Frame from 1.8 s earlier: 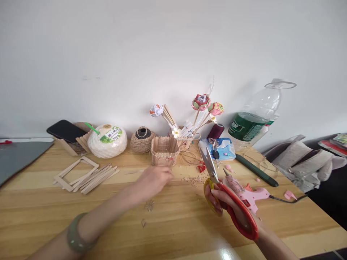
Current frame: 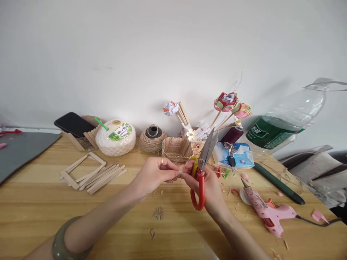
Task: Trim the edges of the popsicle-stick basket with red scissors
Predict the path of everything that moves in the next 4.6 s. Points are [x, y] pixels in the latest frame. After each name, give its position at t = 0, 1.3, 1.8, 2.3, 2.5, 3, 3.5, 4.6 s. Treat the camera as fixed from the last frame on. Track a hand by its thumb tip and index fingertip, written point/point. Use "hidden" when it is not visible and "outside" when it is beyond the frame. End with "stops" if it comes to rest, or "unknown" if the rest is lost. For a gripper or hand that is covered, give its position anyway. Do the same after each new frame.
red and yellow handled scissors: [200, 173] [202, 172] [201, 174] [207, 172] [206, 173] [193, 188] stops
tiny tan craft piece: [181, 172] [181, 176] [181, 177] [184, 175] [184, 174] [175, 159] stops
left hand: [181, 174]/[181, 173] [181, 175]/[181, 178] [180, 176]/[179, 180] [184, 173]/[182, 173] [184, 173]/[182, 173] [174, 157]/[171, 159] [174, 160]/[172, 162] [175, 159]/[173, 162]
right hand: [178, 173]/[187, 172] [180, 175]/[187, 175] [179, 180]/[188, 175] [182, 173]/[191, 175] [182, 173]/[190, 176] [176, 193]/[179, 189] [173, 195]/[180, 194] [178, 195]/[183, 199]

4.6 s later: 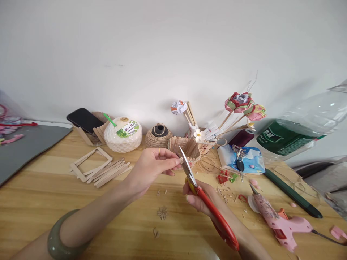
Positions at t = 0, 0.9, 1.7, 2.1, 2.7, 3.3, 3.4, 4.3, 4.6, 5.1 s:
red and yellow handled scissors: [198, 190] [215, 220] [210, 215] [206, 210] [205, 209] [208, 211] [207, 211] [206, 210] stops
tiny tan craft piece: [182, 160] [194, 187] [190, 177] [188, 175] [187, 175] [188, 175] [187, 175] [185, 175] stops
left hand: [182, 159]/[180, 162] [197, 186]/[195, 190] [191, 176]/[189, 179] [188, 175]/[186, 178] [186, 174]/[185, 178] [187, 174]/[187, 176] [187, 173]/[187, 176] [186, 174]/[186, 175] stops
right hand: [184, 196]/[189, 201] [198, 221]/[220, 239] [196, 221]/[199, 229] [192, 217]/[194, 220] [190, 214]/[193, 218] [191, 213]/[198, 221] [192, 213]/[199, 221] [188, 208]/[203, 221] [188, 211]/[205, 224] [190, 210]/[198, 222]

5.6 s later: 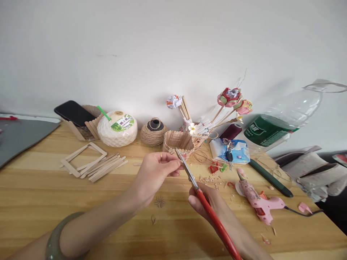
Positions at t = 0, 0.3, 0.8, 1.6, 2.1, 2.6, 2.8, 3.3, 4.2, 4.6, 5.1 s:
red and yellow handled scissors: [199, 193] [198, 193] [198, 193] [207, 188] [213, 194] [197, 184] [195, 184] [195, 180] [198, 181] stops
tiny tan craft piece: [181, 162] [180, 162] [179, 162] [185, 165] [184, 169] [155, 172] [155, 172] [161, 175] [162, 178] stops
left hand: [183, 161]/[182, 164] [181, 161]/[181, 164] [180, 161]/[180, 162] [187, 163]/[185, 166] [186, 169]/[183, 165] [156, 173]/[155, 172] [155, 173]/[156, 172] [159, 172]/[163, 175] [160, 174]/[164, 178] stops
right hand: [184, 192]/[197, 205] [183, 193]/[197, 205] [181, 193]/[195, 204] [192, 188]/[205, 202] [208, 198]/[218, 205] [202, 190]/[200, 180] [203, 188]/[200, 175] [199, 182]/[204, 182] [167, 184]/[165, 182] stops

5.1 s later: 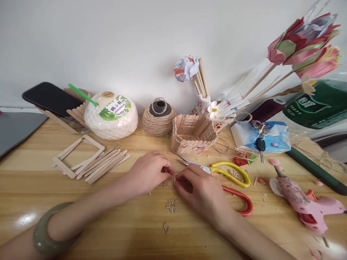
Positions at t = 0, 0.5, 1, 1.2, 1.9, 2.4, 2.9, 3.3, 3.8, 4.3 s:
left hand: [168, 173]/[172, 176] [168, 173]/[171, 177] [167, 174]/[170, 176] [166, 174]/[169, 177] [162, 176]/[167, 179] [162, 176]/[166, 178] [161, 175]/[165, 177] [162, 173]/[166, 175] [162, 175]/[166, 178] [162, 177]/[165, 179]
right hand: [180, 182]/[178, 183] [181, 181]/[177, 183] [182, 181]/[177, 184] [182, 181]/[177, 184] [179, 180]/[168, 181] [177, 179]/[170, 182] [176, 179]/[170, 182] [173, 181]/[168, 183] [174, 178]/[168, 180] [174, 179]/[170, 184]

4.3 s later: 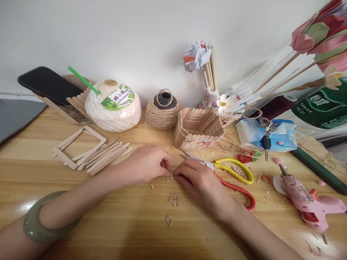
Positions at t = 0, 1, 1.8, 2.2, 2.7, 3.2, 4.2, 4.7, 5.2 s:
left hand: [166, 171]/[169, 173] [159, 173]/[167, 179] [161, 172]/[168, 176] [161, 170]/[166, 173] [160, 151]/[160, 155] [165, 172]/[171, 173] [167, 175]/[171, 177] stops
right hand: [177, 174]/[173, 179] [176, 184]/[170, 189] [180, 178]/[173, 181] [184, 176]/[177, 179] [231, 156]/[231, 173] [188, 178]/[180, 181] [177, 178]/[171, 182] [177, 179]/[173, 182] [178, 179]/[174, 183]

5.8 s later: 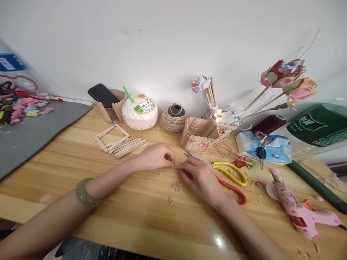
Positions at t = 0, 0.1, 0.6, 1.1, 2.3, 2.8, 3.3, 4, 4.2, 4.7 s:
red and yellow handled scissors: [219, 173] [219, 173] [219, 173] [219, 173] [227, 151] [215, 162] [215, 162] [219, 162] [224, 165] [250, 154]
thin strand of jute twine: hidden hidden hidden [218, 153] [203, 144] [202, 159] [199, 161] [201, 162] [206, 164] [213, 141]
left hand: [171, 164]/[173, 166] [169, 164]/[172, 166] [160, 164]/[162, 164] [161, 171]/[160, 172] [199, 146]/[196, 146] [203, 162]/[198, 157] [201, 164]/[197, 162] [201, 163]/[204, 159] [207, 169]/[205, 163] [196, 140]/[194, 138]
right hand: [182, 170]/[176, 172] [181, 170]/[176, 173] [196, 160]/[190, 162] [224, 157]/[217, 157] [209, 153]/[208, 150] [197, 163]/[200, 155] [196, 165]/[201, 157] [201, 166]/[202, 157] [204, 170]/[207, 161] [226, 154]/[229, 151]

